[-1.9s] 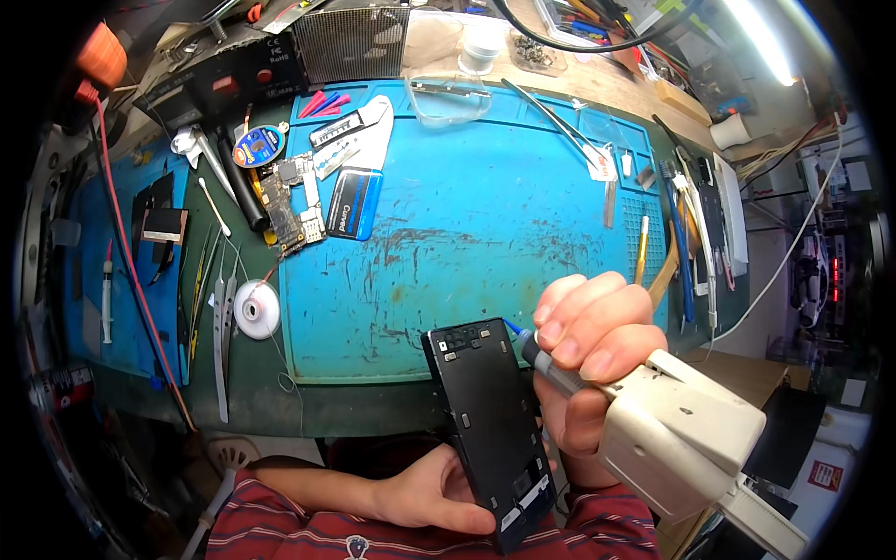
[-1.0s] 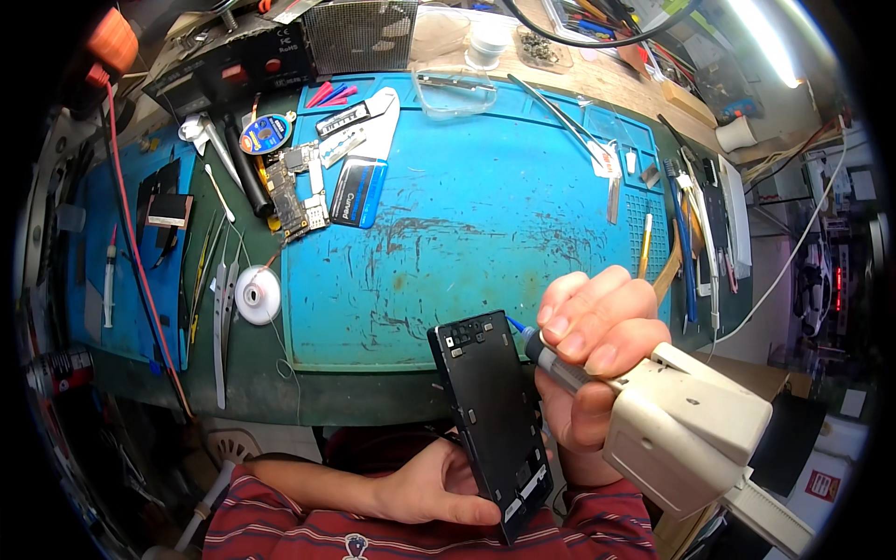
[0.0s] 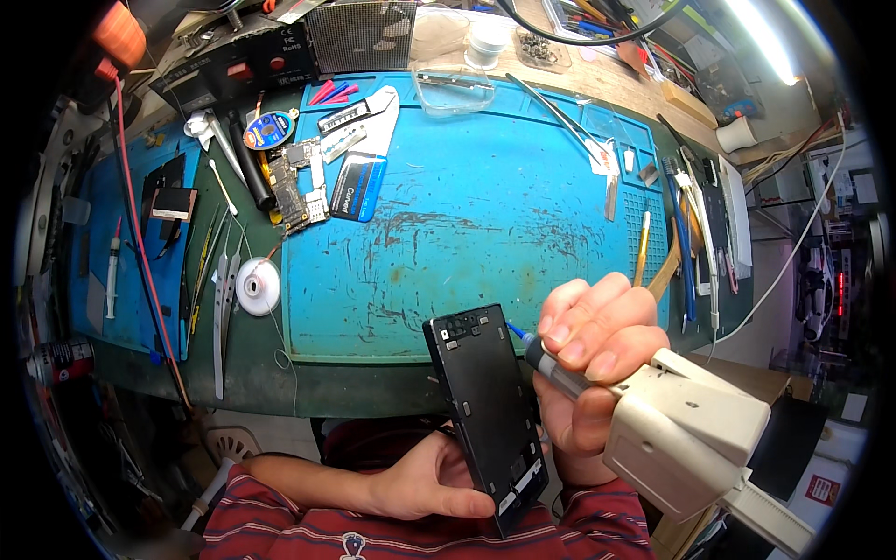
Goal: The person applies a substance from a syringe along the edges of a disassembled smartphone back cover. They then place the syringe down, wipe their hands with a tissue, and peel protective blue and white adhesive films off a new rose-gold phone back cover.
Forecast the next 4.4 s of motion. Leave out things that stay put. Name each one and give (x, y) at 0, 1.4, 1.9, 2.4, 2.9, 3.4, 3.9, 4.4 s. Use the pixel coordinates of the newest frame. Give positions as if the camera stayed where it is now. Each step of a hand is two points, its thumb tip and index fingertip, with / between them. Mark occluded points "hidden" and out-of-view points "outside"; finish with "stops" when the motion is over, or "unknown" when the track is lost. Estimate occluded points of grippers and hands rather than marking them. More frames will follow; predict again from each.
white glue syringe dispenser gun: (669, 433) (676, 448) (679, 455) (681, 462) (682, 471) (681, 479) (681, 486) (680, 492)
right hand: (575, 435)/(597, 375) (599, 447)/(611, 398) unknown

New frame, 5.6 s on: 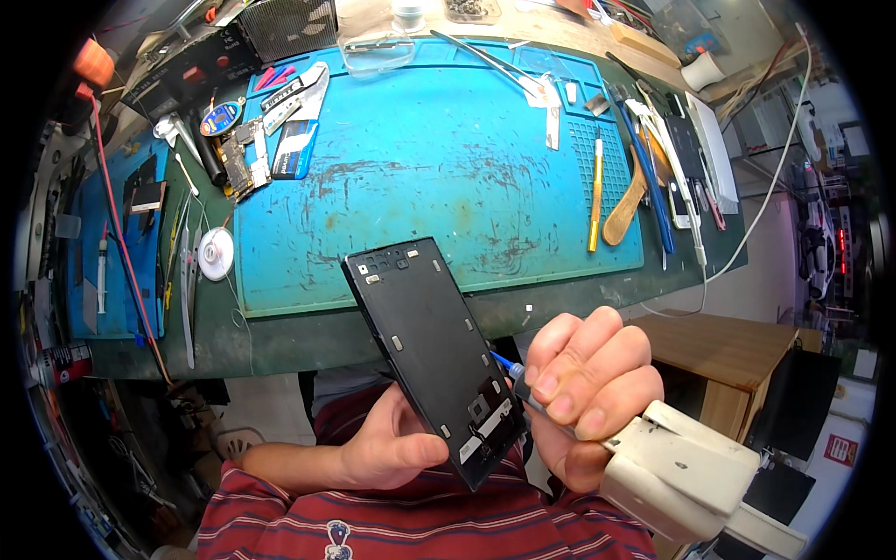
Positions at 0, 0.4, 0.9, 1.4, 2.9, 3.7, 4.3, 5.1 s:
black smartphone body: (435, 358) (437, 359) (437, 359) (440, 359) (424, 356) (348, 422) (358, 328) (358, 328)
white glue syringe dispenser gun: (665, 463) (669, 474) (670, 484) (673, 494) (675, 508) (717, 468) (685, 309) (653, 251)
left hand: (437, 449)/(482, 363) (440, 446)/(483, 355) (441, 444)/(478, 343) (444, 443)/(486, 352) (451, 462)/(469, 332) (452, 493)/(396, 309) (452, 388)/(394, 242) (458, 387)/(396, 240)
right hand: (557, 476)/(582, 429) (569, 489)/(590, 443) (567, 473)/(594, 454) (574, 483)/(599, 467) (591, 526)/(605, 487) (662, 509)/(744, 407) (611, 363)/(615, 262) (572, 282)/(567, 209)

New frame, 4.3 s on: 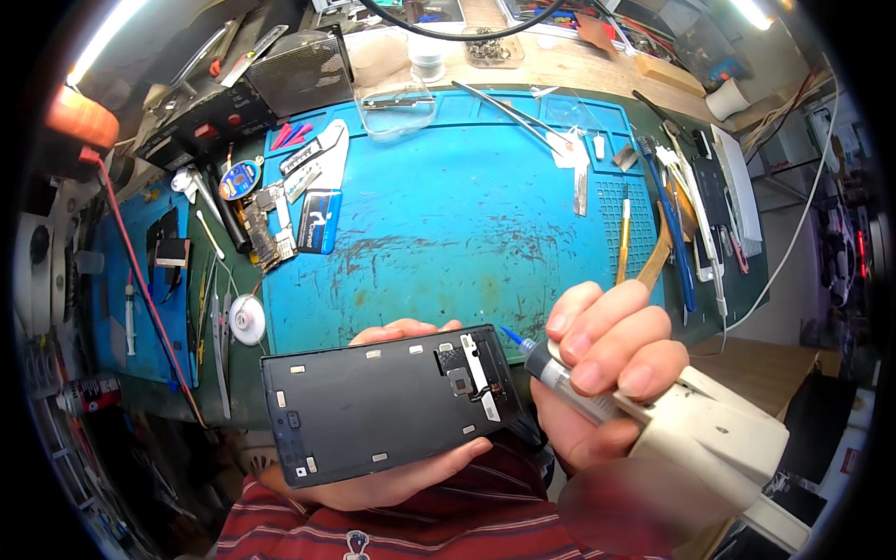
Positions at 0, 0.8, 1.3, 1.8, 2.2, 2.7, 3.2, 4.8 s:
black smartphone body: (389, 403) (390, 404) (391, 407) (393, 409) (394, 410) (395, 421) stops
white glue syringe dispenser gun: (679, 434) (660, 386) (666, 371) (664, 383) (667, 384) (663, 399) (663, 406) (669, 437)
left hand: (475, 451)/(422, 325) (481, 453)/(424, 324) (481, 458)/(439, 331) (483, 457)/(431, 329) (485, 459)/(438, 332) (496, 461)/(454, 335) (497, 460)/(443, 335) (505, 465)/(476, 349)
right hand: (607, 474)/(625, 386) (583, 409)/(587, 328) (591, 385)/(590, 322) (582, 397)/(585, 342) (587, 397)/(588, 344) (580, 418)/(589, 363) (578, 421)/(590, 366) (592, 449)/(599, 398)

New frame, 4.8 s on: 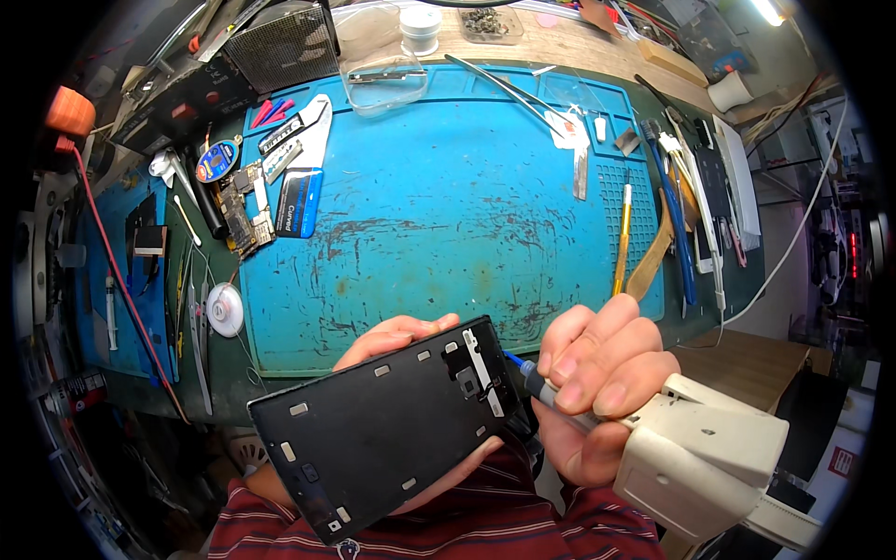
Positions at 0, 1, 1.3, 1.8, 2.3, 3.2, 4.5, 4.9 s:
black smartphone body: (385, 426) (385, 424) (385, 424) (385, 424) (386, 426) (386, 426) (362, 435) (415, 419)
white glue syringe dispenser gun: (679, 448) (683, 466) (683, 470) (684, 479) (685, 482) hidden (644, 422) (611, 406)
left hand: (500, 467)/(470, 345) (491, 461)/(425, 329) (493, 463)/(442, 334) (495, 458)/(470, 345) (493, 458)/(452, 333) (491, 449)/(427, 326) (457, 417)/(351, 373) (456, 421)/(369, 326)
right hand: (597, 460)/(604, 403) (599, 479)/(608, 422) (600, 484)/(609, 431) (601, 493)/(610, 442) (601, 499)/(611, 448) unknown

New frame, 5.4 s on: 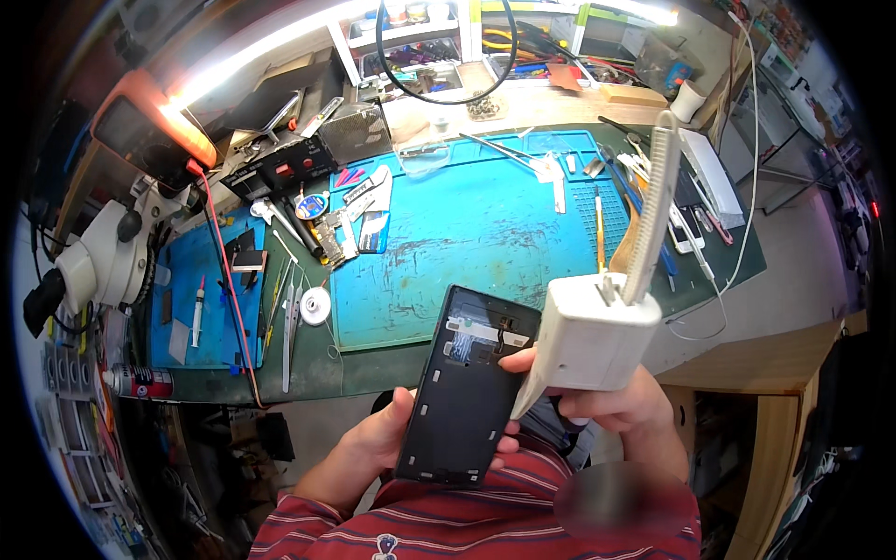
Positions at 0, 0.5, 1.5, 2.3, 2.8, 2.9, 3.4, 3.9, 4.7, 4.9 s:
black smartphone body: (465, 389) (491, 396) (490, 391) (498, 395) stops
white glue syringe dispenser gun: (595, 336) (696, 303) (575, 282) (579, 288) (587, 298) (588, 300) (592, 306) (598, 315) (610, 330) (614, 334)
left hand: (393, 387)/(502, 392) (444, 400)/(532, 365) (450, 411)/(537, 374) (471, 427)/(533, 376) (474, 436)/(534, 382) unknown
right hand: (567, 415)/(524, 351) (652, 334)/(653, 217) (537, 322)/(540, 278) (530, 323)/(538, 291) (534, 329)/(541, 300) (534, 331)/(540, 302) (533, 335)/(542, 309) (537, 342)/(547, 316) (544, 357)/(555, 331) (546, 361)/(556, 335)

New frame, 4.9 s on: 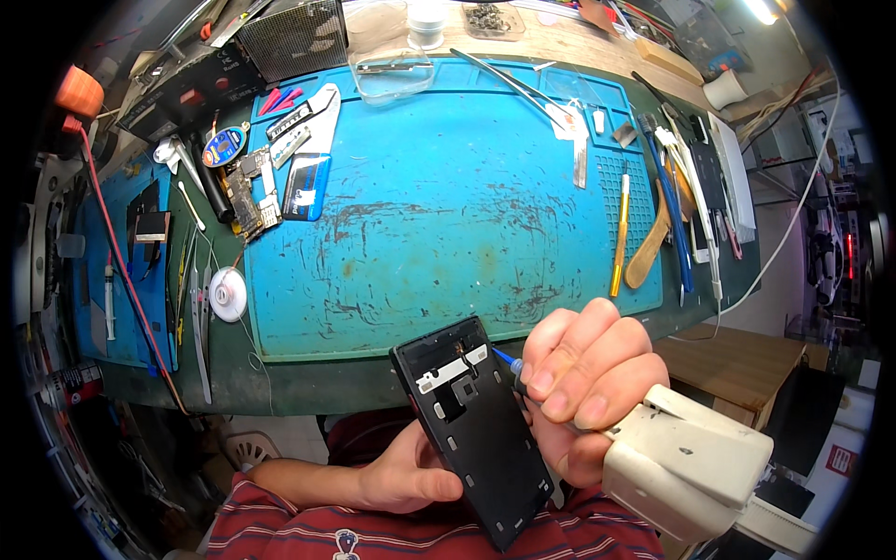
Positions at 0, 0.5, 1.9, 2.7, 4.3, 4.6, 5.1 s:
white glue syringe dispenser gun: (671, 454) (671, 464) (674, 485) (679, 495) hidden (679, 520) (679, 524)
right hand: (574, 475)/(584, 417) (575, 486)/(586, 428) (587, 503)/(593, 447) (588, 512)/(600, 464) unknown

